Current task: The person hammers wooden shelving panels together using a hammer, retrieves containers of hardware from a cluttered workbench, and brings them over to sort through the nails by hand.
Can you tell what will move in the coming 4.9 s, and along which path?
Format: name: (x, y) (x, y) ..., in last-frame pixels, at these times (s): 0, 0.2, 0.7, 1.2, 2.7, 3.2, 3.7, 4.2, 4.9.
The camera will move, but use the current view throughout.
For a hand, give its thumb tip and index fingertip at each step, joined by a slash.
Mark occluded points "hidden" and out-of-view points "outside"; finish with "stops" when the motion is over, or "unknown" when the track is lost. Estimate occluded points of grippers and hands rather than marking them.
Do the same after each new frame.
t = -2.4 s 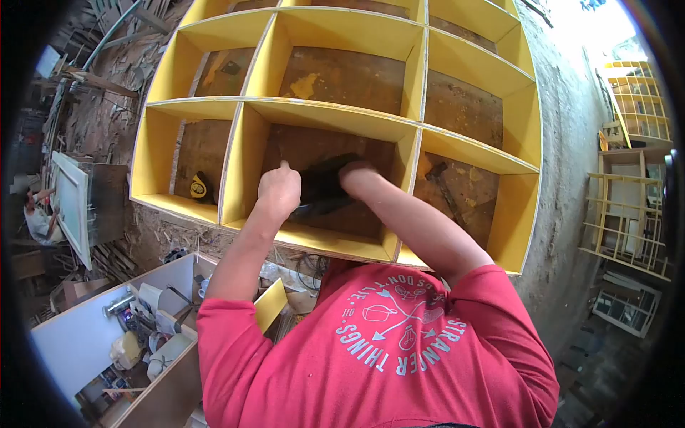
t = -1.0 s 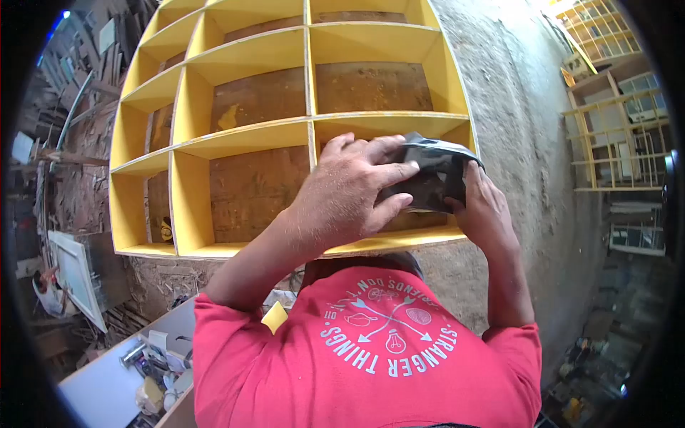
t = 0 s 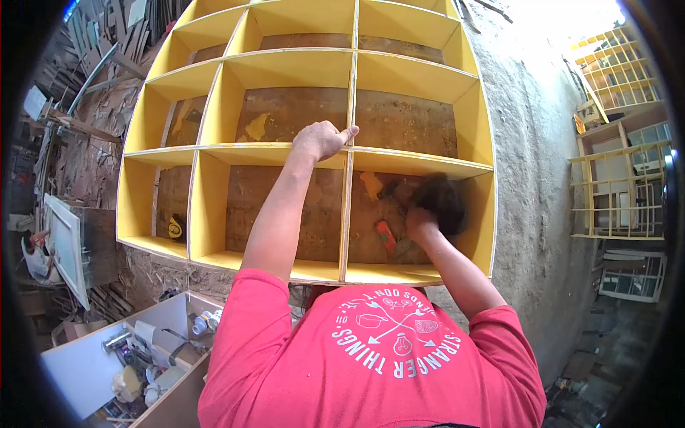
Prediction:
hammer: (398, 196) (398, 198) (373, 173) (389, 203) (398, 186) (365, 167) (363, 161) (364, 158) (378, 166)
right hand: (409, 227)/(414, 214) (411, 223)/(418, 214) (390, 197)/(400, 191) (398, 212)/(387, 227) (395, 209)/(397, 218) (374, 198)/(388, 200) (375, 191)/(391, 192) (376, 186)/(391, 190) (379, 195)/(389, 203)

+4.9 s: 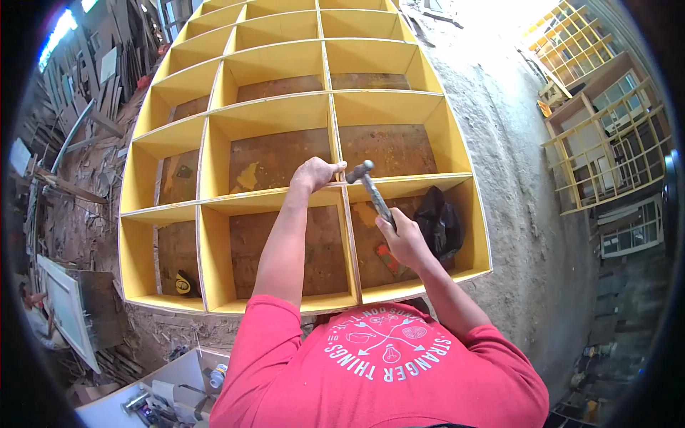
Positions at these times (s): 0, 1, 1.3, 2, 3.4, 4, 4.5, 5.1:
hammer: (375, 195) (337, 267) (266, 366) (138, 390) (123, 399) (127, 402) (125, 416) (134, 420)
black plastic bag: hidden hidden hidden hidden hidden outside outside (147, 425)
left hand: (344, 166)/(331, 180) (323, 349)/(319, 346) (254, 399)/(235, 384) (168, 411)/(167, 406) outside outside outside (144, 421)/outside
right hand: (380, 220)/(389, 225) (358, 297)/(353, 287) (283, 375)/(275, 367) (147, 397)/(147, 393) (125, 400)/(123, 395) (127, 402)/(129, 403) (130, 419)/(130, 417) (139, 419)/(141, 423)

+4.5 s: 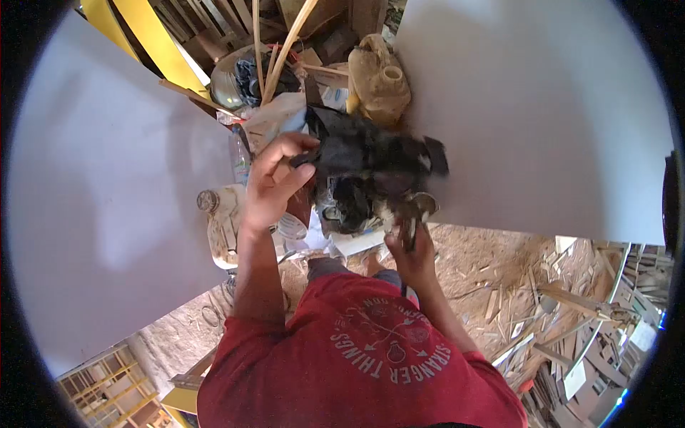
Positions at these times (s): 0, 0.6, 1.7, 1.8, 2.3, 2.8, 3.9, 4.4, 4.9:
hammer: (410, 227) (381, 230) (374, 245) (371, 256) (363, 222) (355, 189) (311, 199) (388, 226) (424, 233)
black plastic bag: (366, 152) (339, 249) (351, 228) (345, 228) (297, 228) (301, 231) (305, 240) (354, 209) (318, 153)
crumpled black plastic bag: (348, 203) (348, 203) (348, 203) (348, 203) (301, 181) (298, 181) (296, 206) (315, 175) (305, 175)
hand saw: (314, 96) (314, 96) (309, 135) (313, 135) (304, 134) (305, 130) (298, 130) (287, 131) (287, 131)
curved yellow sheet: (356, 138) (356, 138) (356, 138) (356, 138) (356, 138) (353, 149) (281, 147) (362, 153) (362, 153)
left hand: (310, 170)/(300, 164) (347, 255)/(341, 220) (342, 233)/(321, 205) (336, 231)/(320, 210) (308, 239)/(301, 229) (303, 240)/(293, 230) (320, 243)/(311, 227) (333, 211)/(316, 184) (324, 194)/(302, 180)
right hand: (387, 239)/(397, 224) (362, 249)/(363, 234) (358, 224)/(368, 204) (349, 228)/(356, 207) (308, 233)/(307, 208) (340, 192)/(362, 181) (313, 213)/(320, 195) (375, 216)/(385, 204) (404, 242)/(418, 239)

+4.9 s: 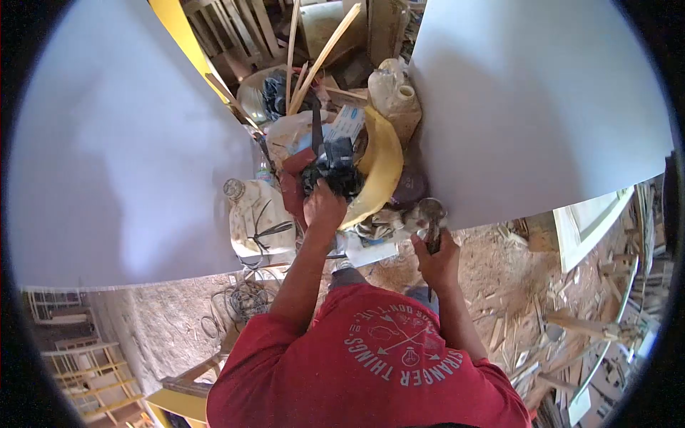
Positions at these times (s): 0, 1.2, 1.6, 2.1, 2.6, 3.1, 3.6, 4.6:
hammer: (432, 230) (545, 130) (521, 72) (493, 16) outside outside outside outside
left hand: (341, 198)/(321, 185) (564, 132)/(554, 126) (531, 60)/(525, 56) (488, 10)/(482, 10) outside outside outside outside
right hand: (414, 238)/(427, 237) (549, 144)/(545, 133) (528, 88)/(526, 85) (501, 37)/(497, 36) outside outside outside outside

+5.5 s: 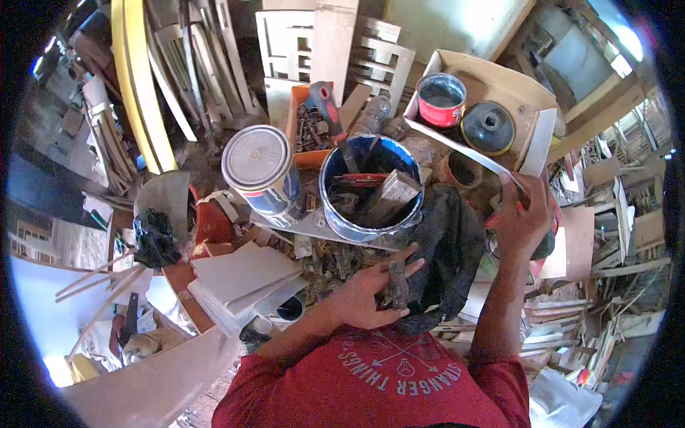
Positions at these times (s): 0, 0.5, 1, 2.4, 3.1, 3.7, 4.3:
hammer: (397, 284) (340, 259) (333, 248) (327, 267) (332, 269) (267, 288) (322, 245)
open cardboard box: (484, 116) (466, 184) (418, 208) (494, 170) (468, 179) (458, 174) (458, 174)
small red tin can: (441, 101) (416, 188) (381, 215) (465, 168) (437, 182) stops
left hand: (402, 311)/(422, 259) (384, 264)/(375, 235) (369, 260)/(352, 241) (363, 284)/(360, 252) (369, 285)/(365, 256) (287, 311)/(300, 306) (327, 275)/(373, 193)
right hand: (506, 178)/(514, 182) (499, 257)/(515, 256) (452, 283)/(467, 276) (532, 213)/(540, 211) (511, 220)/(518, 204) (495, 226)/(505, 190) (358, 267)/(353, 234)

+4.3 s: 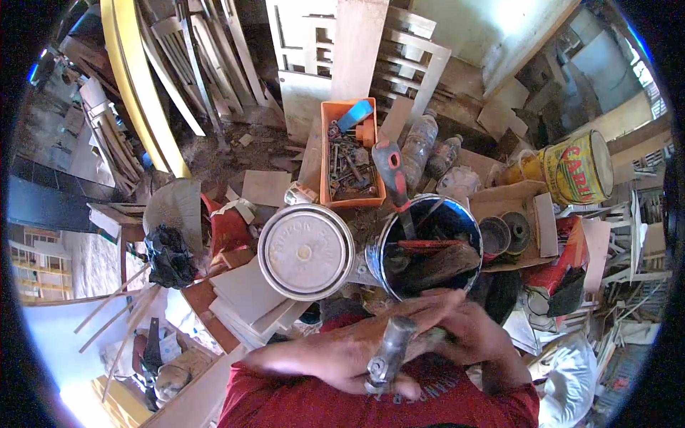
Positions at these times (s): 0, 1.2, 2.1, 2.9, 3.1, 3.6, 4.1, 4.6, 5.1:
hammer: (391, 351) (580, 288) (596, 330) (588, 378) (586, 379) (590, 363) (589, 356) (589, 345) (585, 356)
open cardboard box: (512, 226) (512, 226) (512, 226) (516, 230) (512, 227) (502, 222) (541, 134) (343, 107) (345, 141)
small red tin can: (492, 238) (492, 238) (492, 238) (487, 236) (481, 235) (478, 211) (505, 116) (307, 119) (323, 169)
left hand: (409, 402)/(456, 319) (347, 184)/(347, 175) (272, 158)/(294, 148) (488, 212)/(495, 188) (484, 222)/(495, 188) (478, 200)/(477, 194) (494, 138)/(492, 94) (296, 113)/(299, 118) (309, 165)/(310, 161)
right hand: (419, 354)/(415, 322) (547, 299)/(540, 297) (555, 328)/(558, 321) (573, 377)/(568, 368) (571, 376)/(567, 368) (575, 364)/(569, 356) (571, 355)/(564, 349) (568, 346)/(562, 340) (564, 356)/(557, 350)

